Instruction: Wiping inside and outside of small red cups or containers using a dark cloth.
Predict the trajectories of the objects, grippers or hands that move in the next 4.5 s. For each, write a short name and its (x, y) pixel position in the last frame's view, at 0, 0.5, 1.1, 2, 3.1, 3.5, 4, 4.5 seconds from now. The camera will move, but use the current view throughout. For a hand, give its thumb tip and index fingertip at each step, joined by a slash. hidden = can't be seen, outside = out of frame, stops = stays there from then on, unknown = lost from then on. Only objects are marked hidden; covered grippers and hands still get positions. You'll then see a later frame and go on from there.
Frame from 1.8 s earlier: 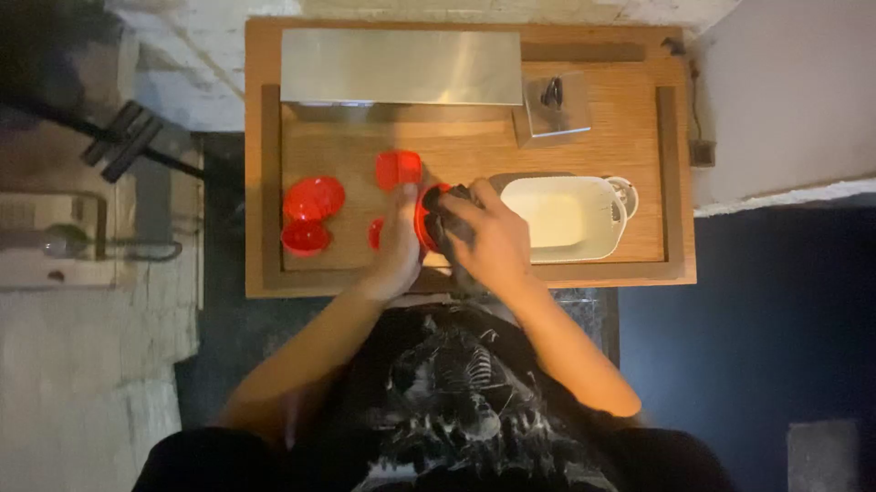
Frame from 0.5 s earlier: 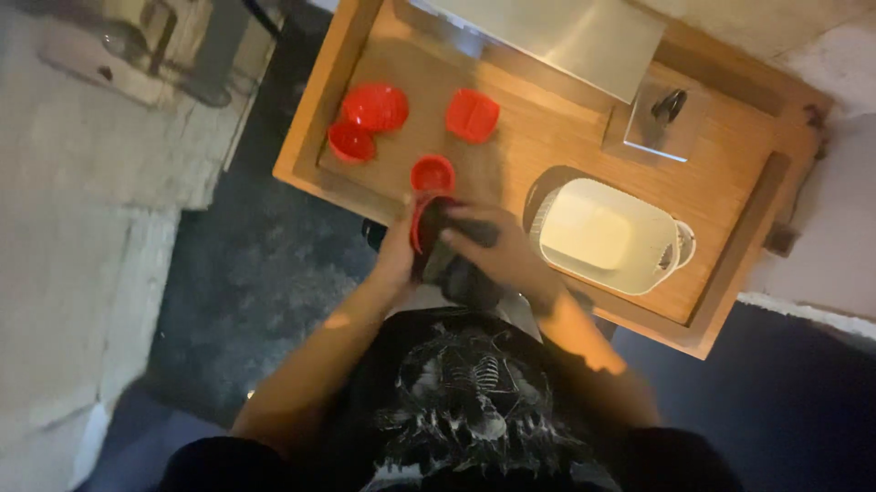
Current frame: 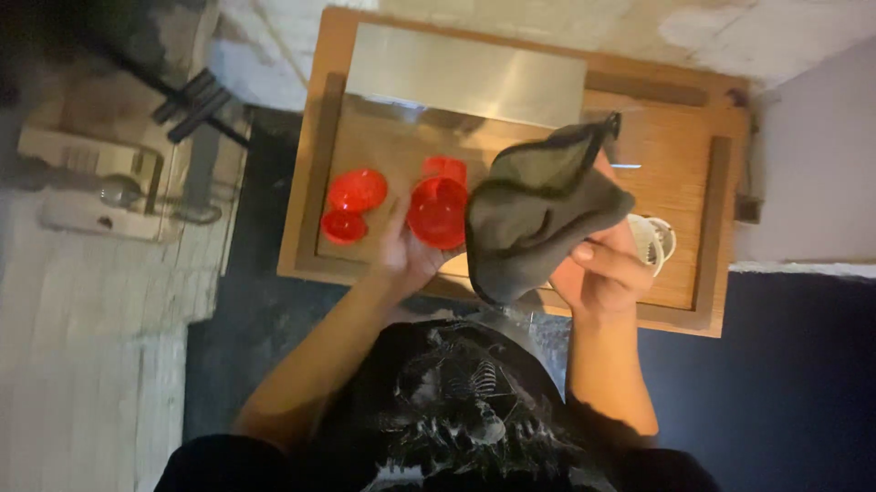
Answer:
dark cloth: (541, 208) (492, 184) (562, 210) (421, 158) (440, 187) (433, 215) (473, 192) (445, 219)
small round red cup: (439, 213) (441, 182) (407, 187) (335, 177) (411, 132) (435, 132) (455, 201) (448, 127)
left hand: (403, 193)/(450, 186) (433, 158)/(483, 147) (365, 174)/(403, 151) (337, 209)/(306, 140) (413, 173)/(422, 123) (420, 157)/(449, 118) (470, 153)/(493, 181) (449, 182)/(456, 107)
right hand: (587, 256)/(576, 137) (489, 231)/(544, 161) (588, 240)/(613, 224) (428, 133)/(440, 88) (475, 167)/(445, 139) (443, 227)/(424, 193) (501, 195)/(452, 172) (447, 207)/(427, 177)

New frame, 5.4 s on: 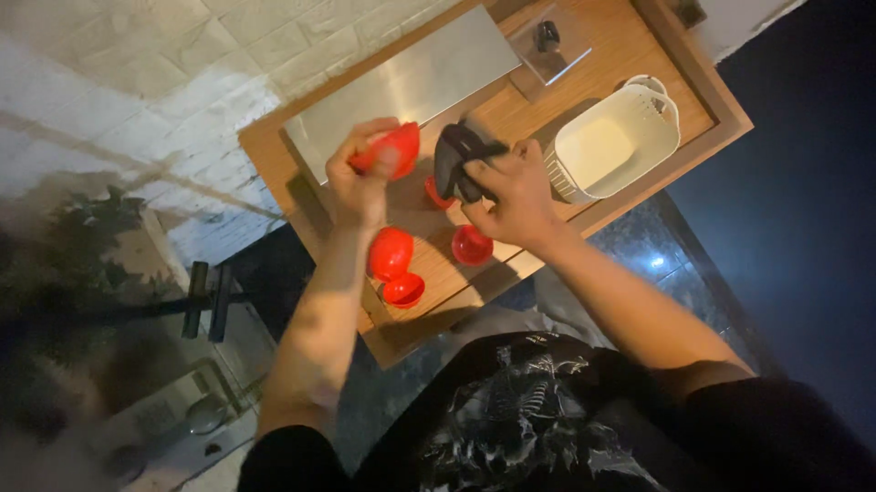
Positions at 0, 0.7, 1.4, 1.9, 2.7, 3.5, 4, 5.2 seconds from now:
dark cloth: (461, 157) (449, 165) (481, 177) (393, 197) (82, 217) (283, 249) (375, 224) (388, 190)
small round red cup: (389, 150) (415, 187) (437, 106) (285, 186) (94, 154) (245, 241) (361, 229) (349, 181)
left hand: (386, 157)/(386, 157) (427, 190)/(442, 160) (484, 128)/(444, 94) (265, 220)/(254, 161) outside/(22, 125) (189, 251)/(208, 183) (320, 210)/(347, 169) (324, 186)/(331, 165)
right hand: (470, 199)/(466, 171) (465, 201)/(456, 179) (481, 137)/(446, 130) (410, 196)/(362, 183) (172, 215)/(31, 215) (327, 283)/(313, 257) (370, 230)/(357, 208) (381, 185)/(363, 179)

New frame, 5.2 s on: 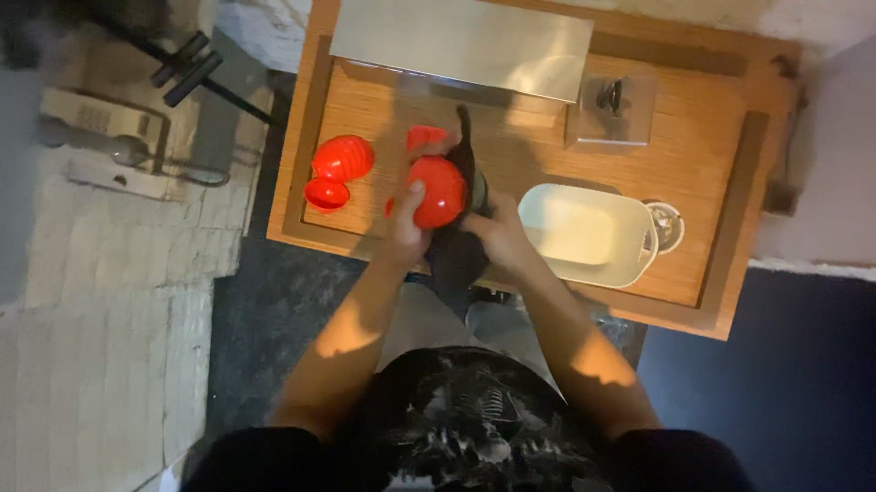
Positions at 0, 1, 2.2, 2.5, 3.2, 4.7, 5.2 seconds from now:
dark cloth: (463, 225) (557, 244) (521, 213) (462, 210) (400, 210) (453, 182) (462, 185)
small round red cup: (435, 191) (545, 252) (486, 211) (434, 199) (375, 193) (424, 191) (445, 179)
left hand: (414, 184)/(429, 165) (560, 295)/(570, 260) (469, 174)/(503, 170) (405, 176)/(439, 166) (343, 160)/(384, 160) (406, 156)/(444, 142) (421, 151)/(430, 138)
right hand: (460, 219)/(449, 200) (569, 224)/(540, 215) (507, 225)/(519, 198) (450, 224)/(457, 198) (397, 221)/(407, 191) (445, 165)/(446, 146) (473, 163)/(469, 150)

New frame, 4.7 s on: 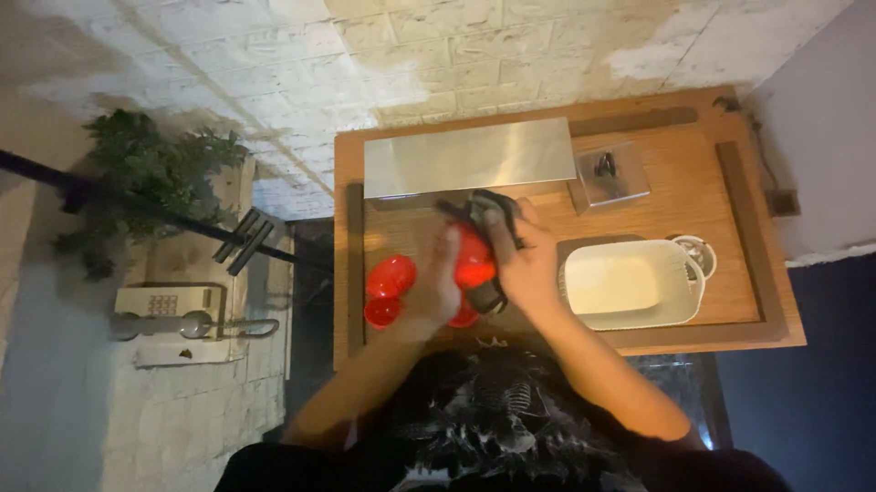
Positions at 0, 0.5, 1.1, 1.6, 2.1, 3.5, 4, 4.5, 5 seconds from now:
dark cloth: (493, 239) (495, 250) (513, 315) (509, 269) (517, 282) (527, 293) (548, 278) (554, 285) (574, 221)
small round red cup: (469, 256) (481, 248) (488, 280) (480, 277) (472, 301) (497, 284) stops
small round red cup: (382, 312) (382, 312) (382, 312) (382, 312) (382, 312) (360, 309) (432, 242) (565, 214) (659, 148)
left hand: (448, 232)/(474, 217) (456, 231)/(459, 222) (474, 288)/(470, 276) (489, 289)/(481, 258) (460, 293)/(459, 280) (417, 326)/(387, 308) (481, 310)/(460, 258) (548, 277)/(551, 230) (580, 226)/(574, 177)
right hand: (483, 227)/(479, 214) (500, 229)/(493, 222) (503, 278)/(499, 264) (510, 276)/(502, 254) (518, 281)/(514, 266) (518, 291)/(522, 279) (558, 268)/(568, 258) (552, 271)/(549, 247) (583, 243)/(573, 237)

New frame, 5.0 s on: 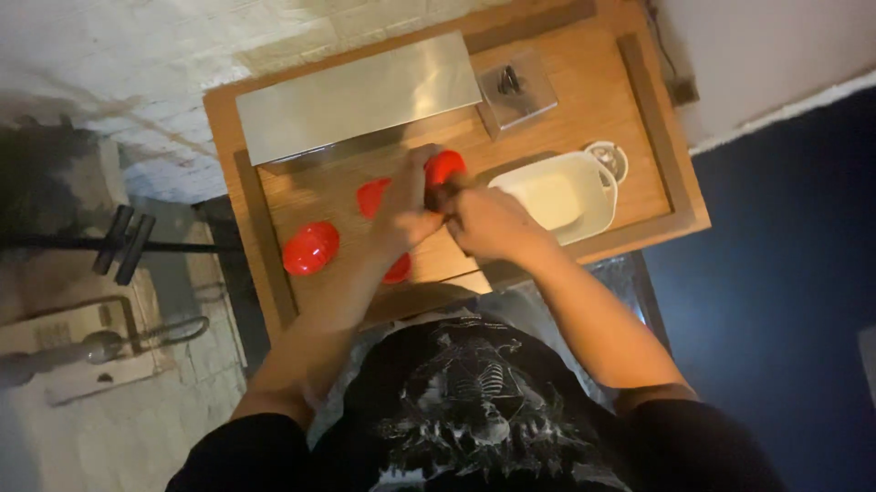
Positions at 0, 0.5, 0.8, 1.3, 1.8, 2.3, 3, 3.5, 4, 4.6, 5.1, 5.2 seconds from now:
dark cloth: (443, 200) (497, 185) (501, 201) (454, 231) (398, 251) (388, 244) (377, 240) (405, 235) (362, 212) (393, 168) (450, 172) (450, 171)
small round red cup: (443, 175) (479, 151) (474, 166) (419, 198) (354, 226) (354, 238) (360, 259) (345, 239) (342, 213) (360, 217) (436, 208) (435, 207)
left hand: (453, 202)/(435, 150) (488, 167)/(456, 122) (482, 183)/(456, 141) (441, 225)/(399, 178) (395, 243)/(342, 192) (387, 241)/(353, 208) (359, 229)/(386, 218) (313, 222)/(368, 207) (297, 220)/(358, 186) (401, 238)/(403, 205) (409, 183)/(432, 156) (412, 170)/(444, 162)
right hand: (456, 224)/(447, 217) (495, 171)/(487, 153) (477, 174)/(456, 162) (435, 225)/(434, 226) (391, 248)/(394, 237) (371, 239)/(364, 228) (386, 252)/(373, 226) (398, 231)/(406, 227) (361, 267)/(329, 247) (407, 166)/(377, 164) (445, 174)/(437, 167) (441, 180)/(434, 163)

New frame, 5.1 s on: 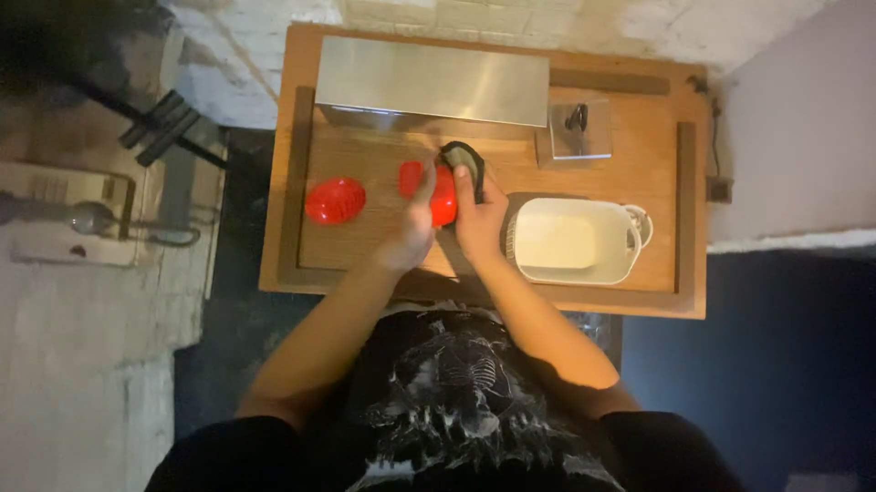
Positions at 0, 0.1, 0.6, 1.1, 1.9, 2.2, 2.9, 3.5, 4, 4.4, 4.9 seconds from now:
dark cloth: (464, 171) (464, 169) (423, 187) (409, 250) (338, 220) (327, 224) (387, 205) (362, 240) (396, 258) (374, 273) (315, 273)
small round red cup: (441, 195) (439, 195) (424, 233) (392, 252) (334, 249) (310, 245) (287, 209) (325, 224) (358, 245) (313, 257) (255, 240)
left hand: (424, 167)/(452, 151) (430, 157)/(461, 161) (447, 245)/(425, 200) (345, 244)/(361, 223) (301, 209)/(332, 167) (264, 221)/(329, 149) (237, 192)/(284, 136) (280, 217)/(321, 150) (330, 249)/(356, 186) (298, 278)/(292, 192) (239, 260)/(247, 200)
right hand: (459, 170)/(454, 162) (453, 174)/(453, 156) (439, 192)/(402, 184) (403, 218)/(385, 219) (341, 231)/(337, 196) (326, 232)/(321, 201) (397, 194)/(398, 168) (362, 251)/(347, 224) (402, 268)/(384, 240) (369, 260)/(359, 236) (313, 265)/(295, 255)

